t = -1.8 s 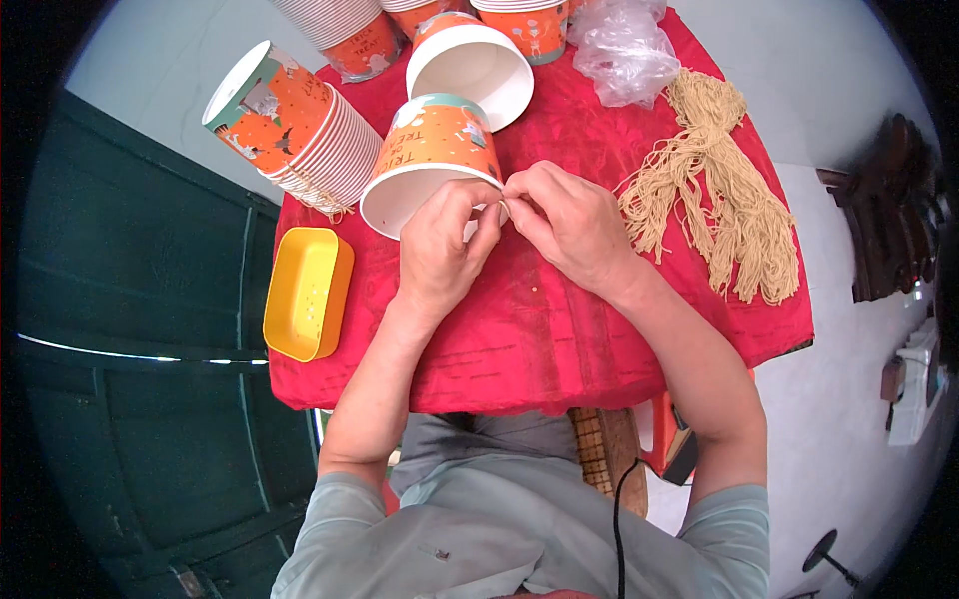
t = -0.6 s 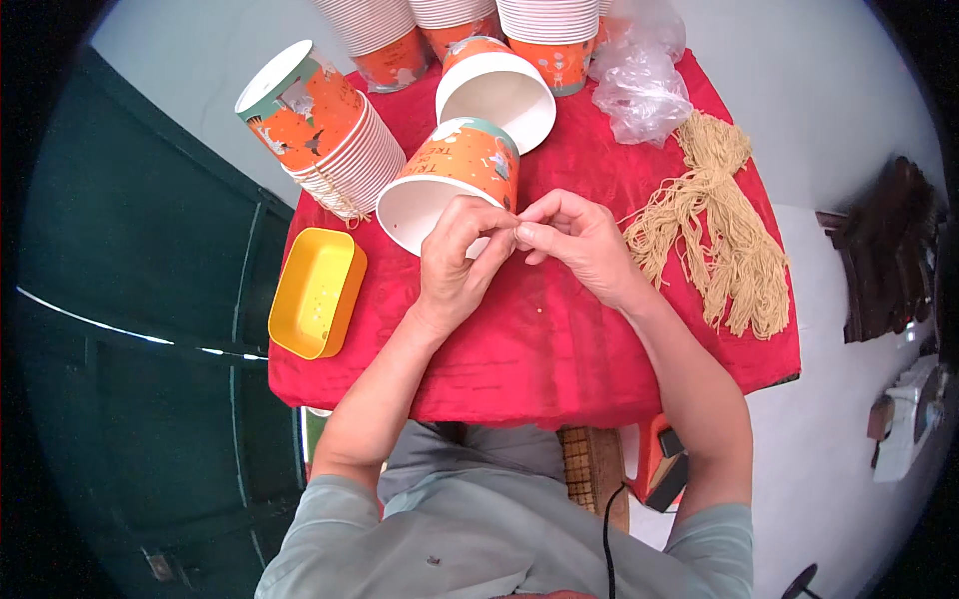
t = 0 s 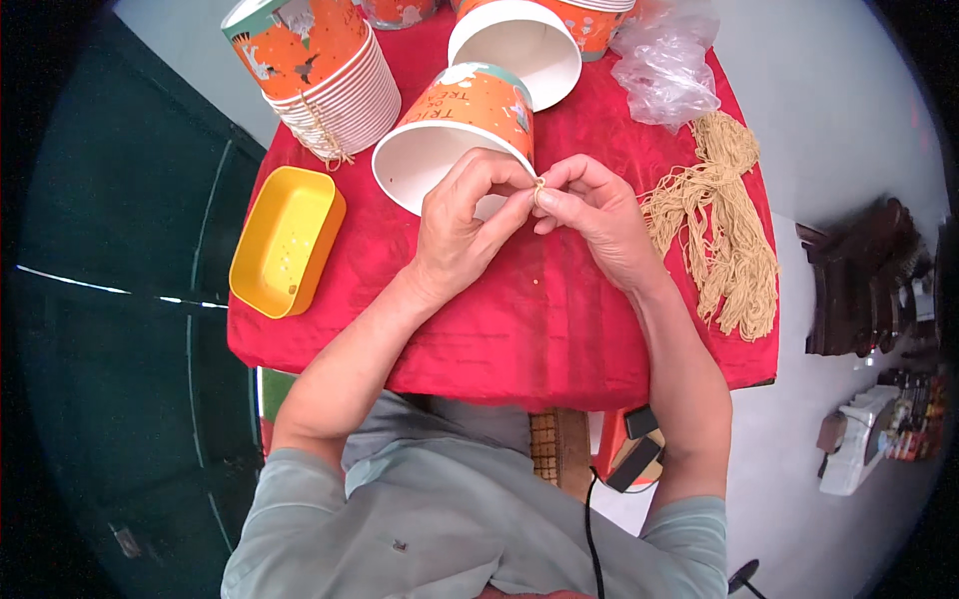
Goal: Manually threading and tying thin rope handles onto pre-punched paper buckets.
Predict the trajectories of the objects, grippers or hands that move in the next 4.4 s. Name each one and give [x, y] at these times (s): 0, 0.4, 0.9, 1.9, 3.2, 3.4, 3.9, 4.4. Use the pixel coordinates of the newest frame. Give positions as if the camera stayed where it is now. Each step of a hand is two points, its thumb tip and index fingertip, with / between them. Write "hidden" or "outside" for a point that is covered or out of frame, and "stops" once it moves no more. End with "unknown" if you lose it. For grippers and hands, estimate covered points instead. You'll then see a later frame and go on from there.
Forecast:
orange printed paper bucket: [454, 138] [449, 140] [454, 139] [462, 132] [451, 127] [458, 129] [484, 111] [512, 120]
thin tan rope piece: [538, 189] [542, 188] [548, 178] [542, 184] [513, 178] [514, 183] [507, 174] [534, 185]
left hand: [529, 195]/[521, 181] [531, 194]/[522, 184] [545, 203]/[535, 187] [517, 189]/[516, 199] [504, 177]/[502, 171] [505, 181]/[501, 178] [498, 175]/[501, 159] [508, 182]/[503, 171]
right hand: [543, 194]/[538, 186] [546, 190]/[543, 183] [557, 182]/[553, 180] [555, 179]/[549, 183] [525, 167]/[521, 168] [525, 173]/[522, 172] [518, 177]/[509, 175] [550, 195]/[559, 186]

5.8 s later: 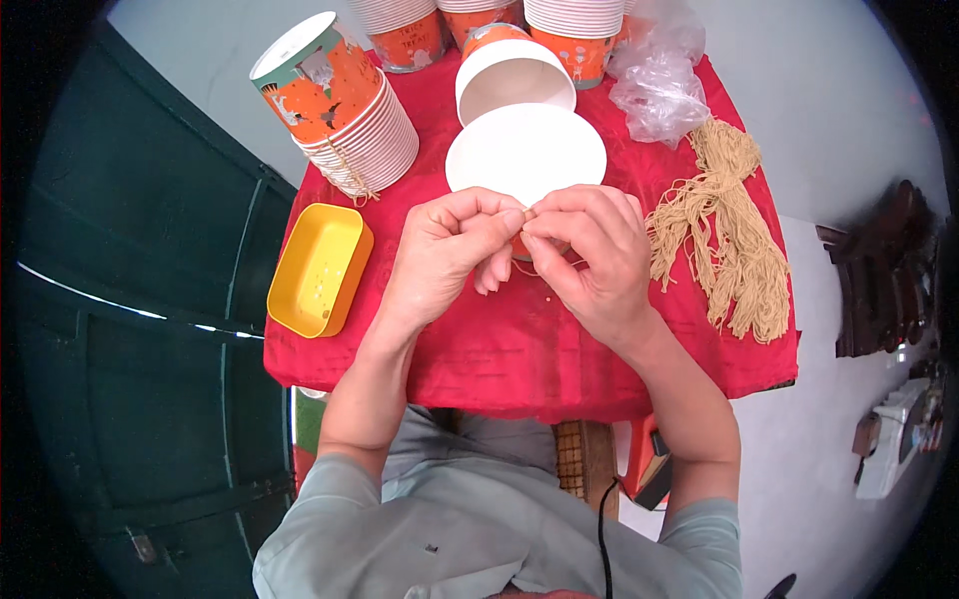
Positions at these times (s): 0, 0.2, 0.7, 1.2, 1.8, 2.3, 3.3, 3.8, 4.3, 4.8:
left hand: [510, 209]/[523, 220] [510, 219]/[524, 220] [521, 229]/[525, 221] [519, 221]/[522, 225] [529, 227]/[526, 224] [525, 230]/[522, 218] [511, 215]/[521, 227] [519, 216]/[527, 228] [510, 218]/[514, 228] [509, 234]/[508, 246]
right hand: [535, 236]/[542, 229] [533, 232]/[543, 226] [540, 227]/[545, 212] [543, 228]/[550, 217] [553, 225]/[555, 220] [544, 232]/[555, 220] [530, 238]/[543, 217] [547, 228]/[549, 215] [567, 222]/[562, 213] [561, 227]/[563, 212]

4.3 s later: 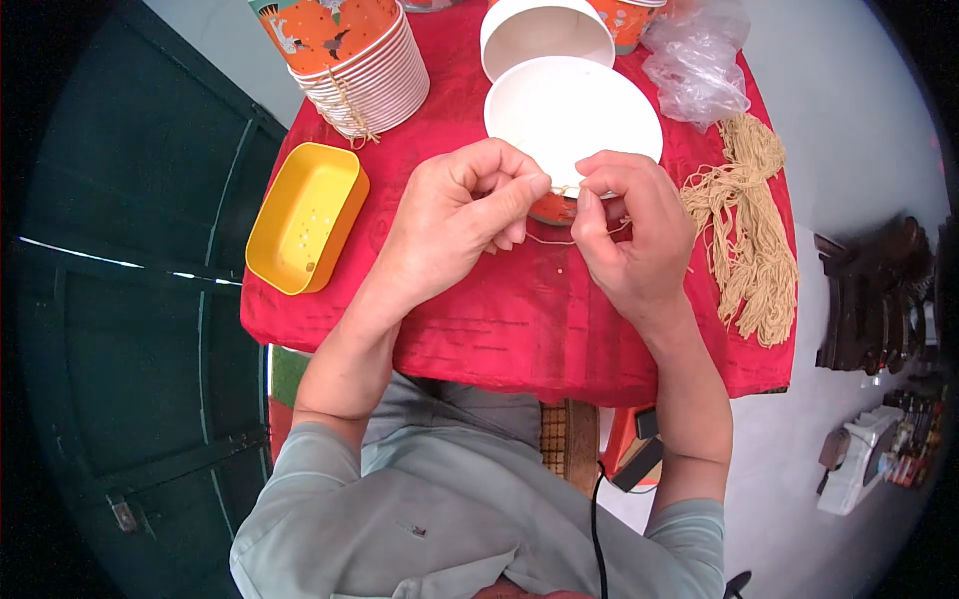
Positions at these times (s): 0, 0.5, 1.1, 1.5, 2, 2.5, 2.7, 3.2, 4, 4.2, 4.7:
orange printed paper bucket: [571, 132] [568, 134] [545, 126] [523, 125] [548, 117] [540, 184] [575, 174] [563, 181] [531, 158] stops
thin tan rope piece: [560, 190] [555, 198] [536, 187] [534, 184] [499, 201] [438, 183] [432, 187] [459, 173] [519, 174] [522, 166] [522, 162]
left hand: [538, 179]/[539, 192] [534, 197]/[530, 210] [519, 195]/[529, 171] [513, 181]/[514, 178] [485, 188]/[483, 191] [398, 172]/[392, 183] [418, 174]/[411, 190] [423, 193]/[427, 194] [499, 153]/[525, 158] [500, 132]/[538, 142] [480, 100]/[532, 103]
right hand: [597, 192]/[595, 182] [589, 197]/[597, 182] [579, 208]/[583, 195] [568, 204]/[572, 194] [522, 206]/[532, 188] [551, 210]/[567, 202] [524, 224]/[559, 194] [571, 199]/[596, 208] [522, 243]/[529, 222] [533, 220]/[531, 205] [529, 253]/[511, 260]

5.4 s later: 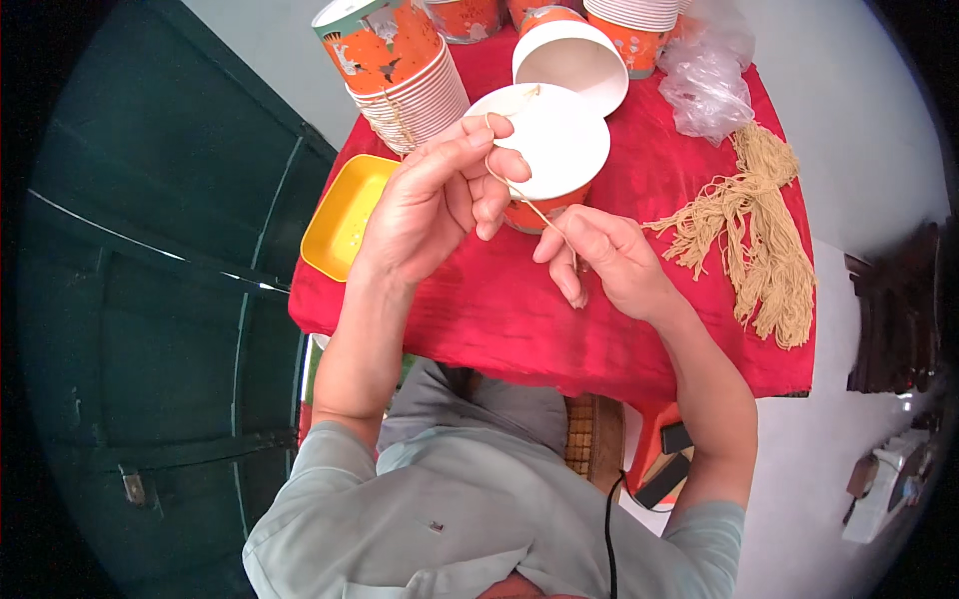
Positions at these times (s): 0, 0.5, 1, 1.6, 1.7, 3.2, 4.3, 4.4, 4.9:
orange printed paper bucket: [539, 153] [539, 153] [539, 153] [539, 153] [539, 153] [532, 128] [541, 133] stops
thin tan rope piece: [501, 177] [509, 134] [535, 131] [543, 130] [543, 129] [624, 149] [598, 154] stops
left hand: [468, 129]/[509, 127] [475, 95]/[501, 68] [520, 108]/[513, 88] [529, 103]/[522, 95] [531, 103]/[524, 95] [579, 187]/[582, 170] [590, 197]/[573, 136] stops
right hand: [564, 227]/[541, 257] [538, 254]/[518, 253] [561, 220]/[540, 211] [593, 190]/[572, 181] [594, 190]/[572, 182] [651, 175]/[642, 161] [616, 185]/[624, 155] stops

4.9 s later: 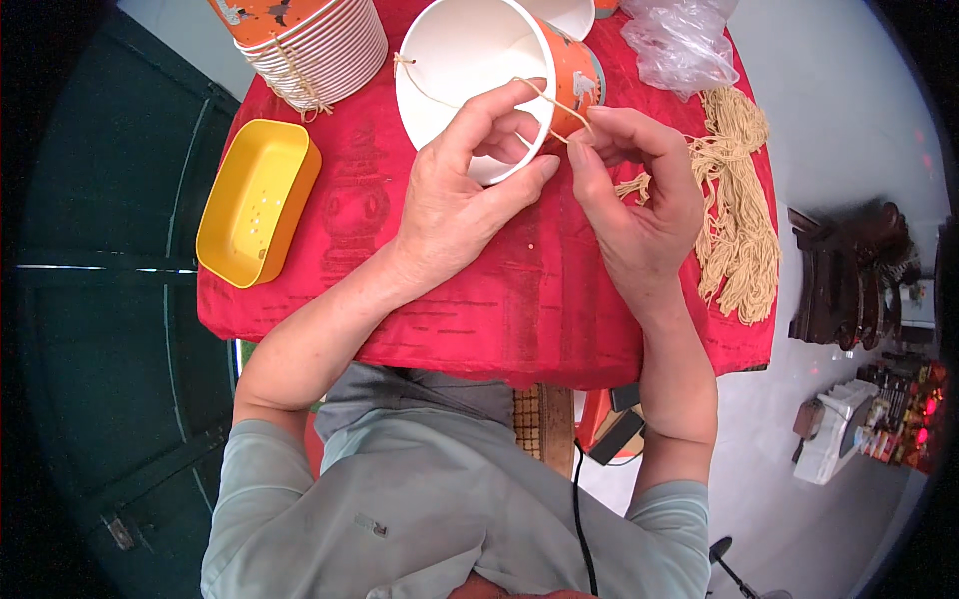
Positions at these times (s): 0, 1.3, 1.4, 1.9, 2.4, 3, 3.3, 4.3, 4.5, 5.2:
orange printed paper bucket: [496, 87] [511, 131] [517, 133] [462, 175] [466, 167] [495, 152] [501, 135] [476, 123] stops
thin tan rope piece: [557, 105] [556, 164] [558, 160] [575, 159] [545, 122] [559, 91] [575, 97] [576, 113] [579, 121] [585, 122]
left hand: [546, 168]/[531, 86] [538, 160]/[538, 151] [538, 170]/[538, 161] [556, 169]/[554, 151] [540, 130]/[533, 116] [562, 84]/[555, 78] [559, 106]/[565, 90] [568, 119]/[565, 122] [573, 120]/[570, 127] [577, 112]/[573, 138]
right hand: [576, 147]/[596, 112] [560, 176]/[574, 158] [563, 176]/[574, 161] [575, 171]/[597, 151] [548, 136]/[552, 118] [551, 106]/[552, 98] [577, 111]/[573, 112] [579, 125]/[584, 109] [584, 131]/[588, 108] [597, 134]/[593, 121]

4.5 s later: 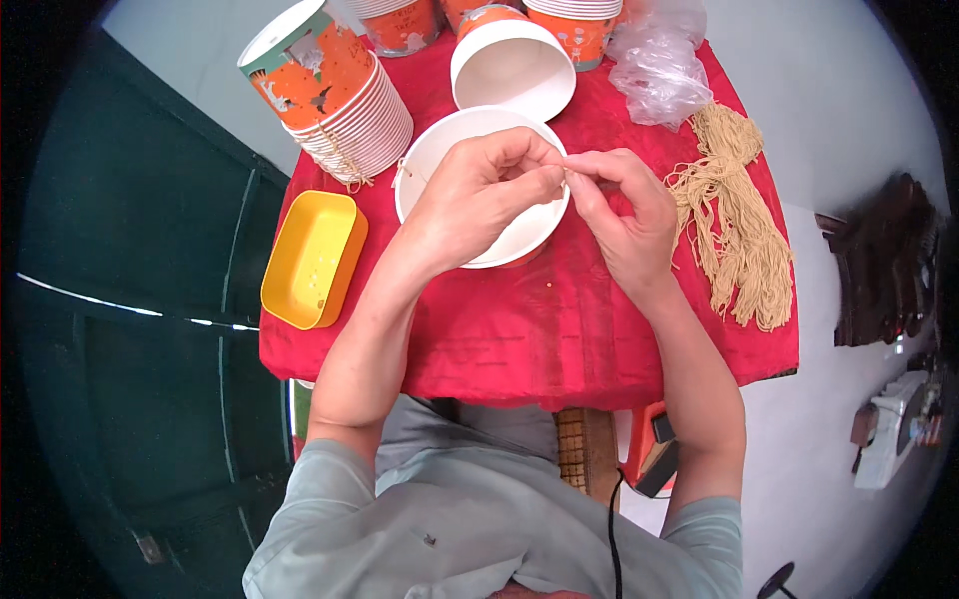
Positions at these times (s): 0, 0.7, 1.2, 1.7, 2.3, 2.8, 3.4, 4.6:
thin tan rope piece: [565, 171] [568, 171] [576, 180] [560, 171] [558, 169] [563, 177] [551, 180] [537, 185]
left hand: [558, 171]/[559, 177] [557, 164]/[561, 186] [568, 187]/[568, 200] [546, 167]/[553, 180] [548, 159]/[552, 179] [554, 186]/[550, 192] [541, 182]/[538, 169] [530, 170]/[524, 190]
right hand: [572, 178]/[570, 159] [579, 179]/[575, 169] [584, 173]/[576, 171] [582, 166]/[579, 156] [567, 189]/[559, 164] [569, 186]/[568, 171] [559, 192]/[566, 182] [556, 194]/[562, 182]

